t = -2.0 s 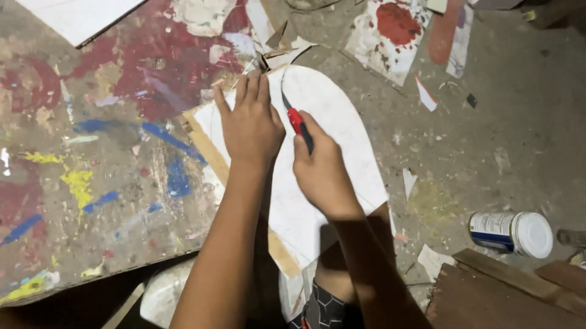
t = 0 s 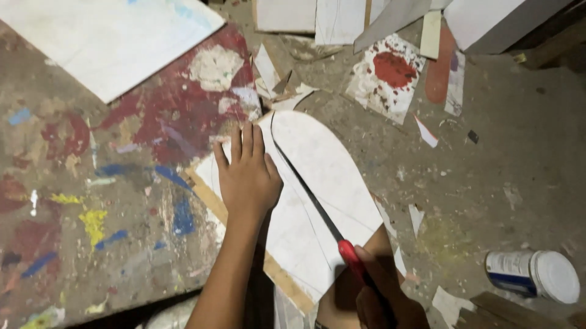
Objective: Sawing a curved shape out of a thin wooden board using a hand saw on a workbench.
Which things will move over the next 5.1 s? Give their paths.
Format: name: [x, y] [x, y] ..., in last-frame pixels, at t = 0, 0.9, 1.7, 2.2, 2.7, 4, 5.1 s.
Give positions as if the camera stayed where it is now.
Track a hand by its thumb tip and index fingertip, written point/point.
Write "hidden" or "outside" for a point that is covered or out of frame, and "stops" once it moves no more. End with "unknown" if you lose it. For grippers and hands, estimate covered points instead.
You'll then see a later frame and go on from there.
hand saw with red and black handle: [337, 233] [276, 141] [348, 228] [337, 228] [333, 220] [342, 213] [274, 134]
thin white board with rounded end: [291, 203] [286, 195] [286, 192] [288, 194] [284, 186] [286, 183] [281, 187]
right hand: [364, 289]/[352, 250] [281, 149]/[280, 135] [380, 291]/[370, 253] [365, 275]/[352, 238] [367, 263]/[343, 226] [375, 259]/[362, 226] [280, 137]/[275, 128]

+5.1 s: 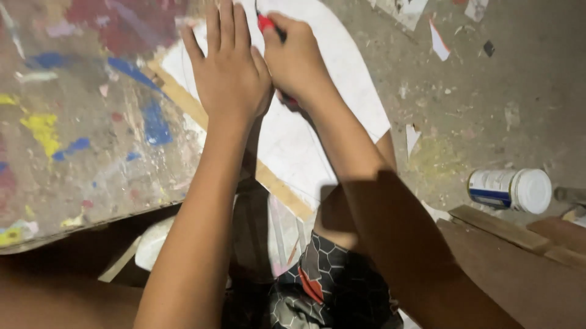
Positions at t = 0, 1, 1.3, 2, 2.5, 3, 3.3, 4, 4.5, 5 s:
hand saw with red and black handle: [265, 22] [352, 130] [352, 128] [298, 63] [275, 8] [368, 21] [355, 126] [371, 89] [306, 55] [270, 19]
right hand: [273, 26]/[266, 14] [388, 195]/[368, 140] [389, 188]/[371, 140] [313, 78]/[298, 58] [283, 15]/outside [394, 78]/[401, 33] [393, 186]/[384, 141] [417, 127]/[396, 88] [312, 58]/[304, 49] [276, 23]/[277, 13]

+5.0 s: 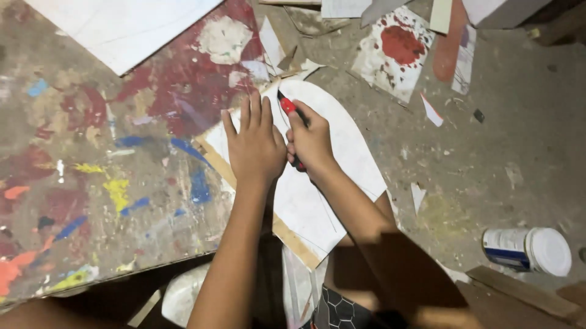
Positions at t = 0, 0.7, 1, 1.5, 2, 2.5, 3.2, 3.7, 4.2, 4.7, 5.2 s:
hand saw with red and black handle: [287, 106] [377, 167] [364, 179] [365, 169] [353, 156] [291, 122] [303, 125] [306, 128] stops
thin white board with rounded end: [295, 168] [290, 161] [288, 159] [289, 157] [286, 155] [284, 158] [300, 161] [301, 162] [307, 162] [305, 165] [302, 164]
left hand: [274, 126]/[267, 96] [274, 121]/[264, 93] [277, 128]/[267, 100] [279, 128]/[268, 100] [280, 129]/[269, 101] [280, 131]/[268, 101] [288, 131]/[282, 101] [287, 128]/[276, 98] [274, 106]/[266, 94] [277, 96]/[267, 86] [294, 74]/[289, 74]
right hand: [292, 110]/[292, 101] [414, 207]/[401, 176] [406, 222]/[388, 192] [406, 205]/[382, 176] [388, 182]/[372, 154] [293, 124]/[287, 114] [306, 136]/[306, 121] [311, 143]/[308, 125] stops

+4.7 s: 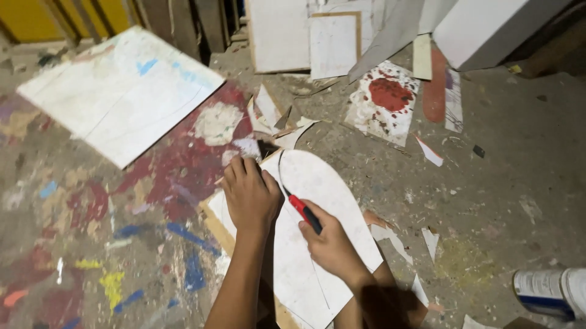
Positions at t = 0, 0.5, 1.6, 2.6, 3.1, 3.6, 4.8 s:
hand saw with red and black handle: [296, 202] [296, 200] [310, 172] [351, 224] [351, 243] [351, 265] [320, 232]
left hand: [263, 173]/[255, 164] [279, 150]/[275, 149] [281, 156]/[278, 151] [276, 201]/[263, 174] [280, 202]/[267, 177] [282, 205]/[269, 180] [289, 202]/[279, 175]
right hand: [301, 221]/[296, 199] [301, 217]/[295, 200] [321, 175]/[314, 175] [382, 272]/[375, 236] unknown

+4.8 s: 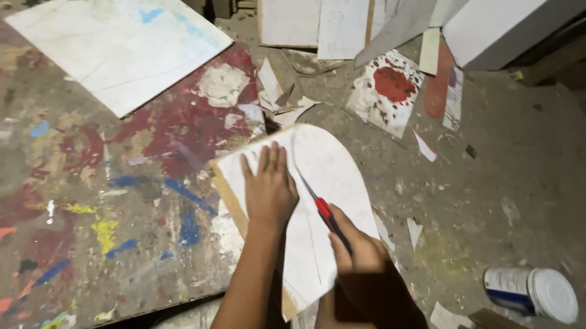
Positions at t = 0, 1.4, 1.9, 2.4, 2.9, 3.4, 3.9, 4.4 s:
hand saw with red and black handle: [320, 203] [360, 250] [354, 247] [341, 239] [352, 248] [326, 221] [311, 193] [325, 177]
thin white board with rounded end: [295, 212] [297, 204] [294, 208] [291, 199] [291, 201] [297, 210] [299, 204] [290, 199]
right hand: [335, 240]/[330, 203] [393, 308]/[385, 270] [378, 297]/[363, 255] [367, 295]/[357, 261] [376, 284]/[361, 248] [340, 247]/[331, 215] [321, 209]/[320, 188] [337, 190]/[331, 178]

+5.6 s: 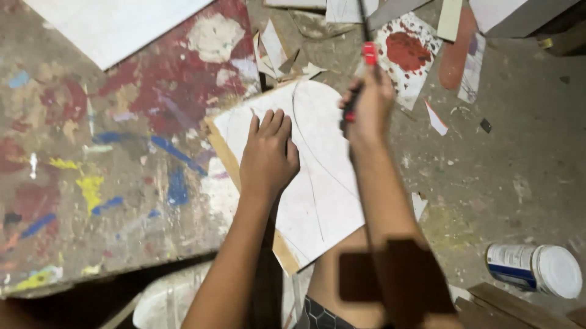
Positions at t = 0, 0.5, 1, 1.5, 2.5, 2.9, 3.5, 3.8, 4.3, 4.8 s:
hand saw with red and black handle: [368, 48] [396, 157] [418, 184] [423, 189] [404, 194] [367, 189] [329, 225] [326, 229] [323, 227] [315, 225]
thin white board with rounded end: [289, 166] [294, 166] [281, 169] [282, 165] [278, 167] [276, 170] [278, 170] [274, 169] [274, 166] [272, 162]
left hand: [288, 140]/[289, 116] [354, 248]/[341, 182] [300, 253]/[315, 200] [308, 254]/[314, 207] [334, 267]/[322, 210] [274, 145]/[265, 114] stops
right hand: [369, 70]/[364, 68] [409, 199]/[409, 187] [433, 229]/[428, 216] [435, 240]/[447, 214] [416, 247]/[425, 219] [391, 251]/[392, 216] [347, 283]/[349, 246] [341, 289]/[343, 252] [335, 295]/[337, 264] [328, 290]/[330, 247]

